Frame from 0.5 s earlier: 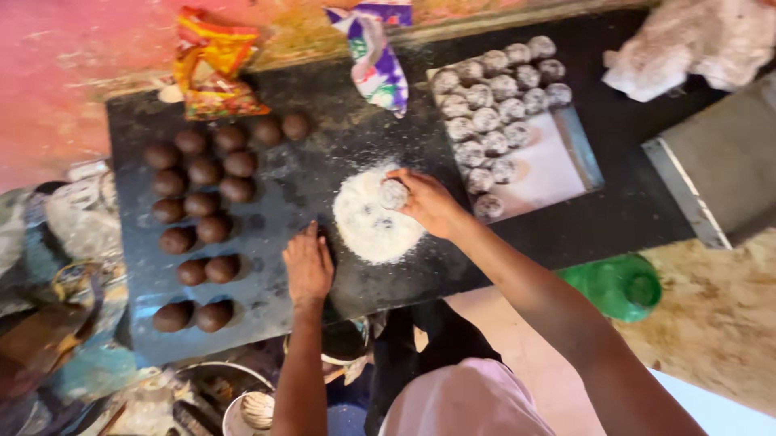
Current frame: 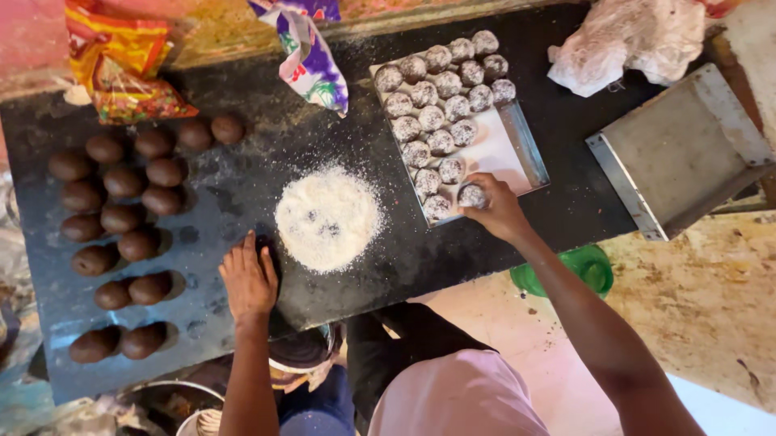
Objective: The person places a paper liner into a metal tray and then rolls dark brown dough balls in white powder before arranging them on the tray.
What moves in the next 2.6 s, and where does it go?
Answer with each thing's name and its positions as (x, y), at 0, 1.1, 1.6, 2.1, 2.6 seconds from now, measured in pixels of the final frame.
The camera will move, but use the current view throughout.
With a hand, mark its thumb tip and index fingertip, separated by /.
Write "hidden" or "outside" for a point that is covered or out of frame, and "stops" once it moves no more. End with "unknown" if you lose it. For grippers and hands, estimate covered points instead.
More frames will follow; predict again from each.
dark brown dough ball: (228, 127) (268, 164) (355, 165) (437, 166) (474, 159)
left hand: (267, 250)/(251, 232) (256, 247)/(234, 233) stops
right hand: (463, 209)/(471, 177) (274, 188)/(262, 143) (299, 196)/(289, 186) (433, 179)/(434, 149) (456, 166)/(465, 138)

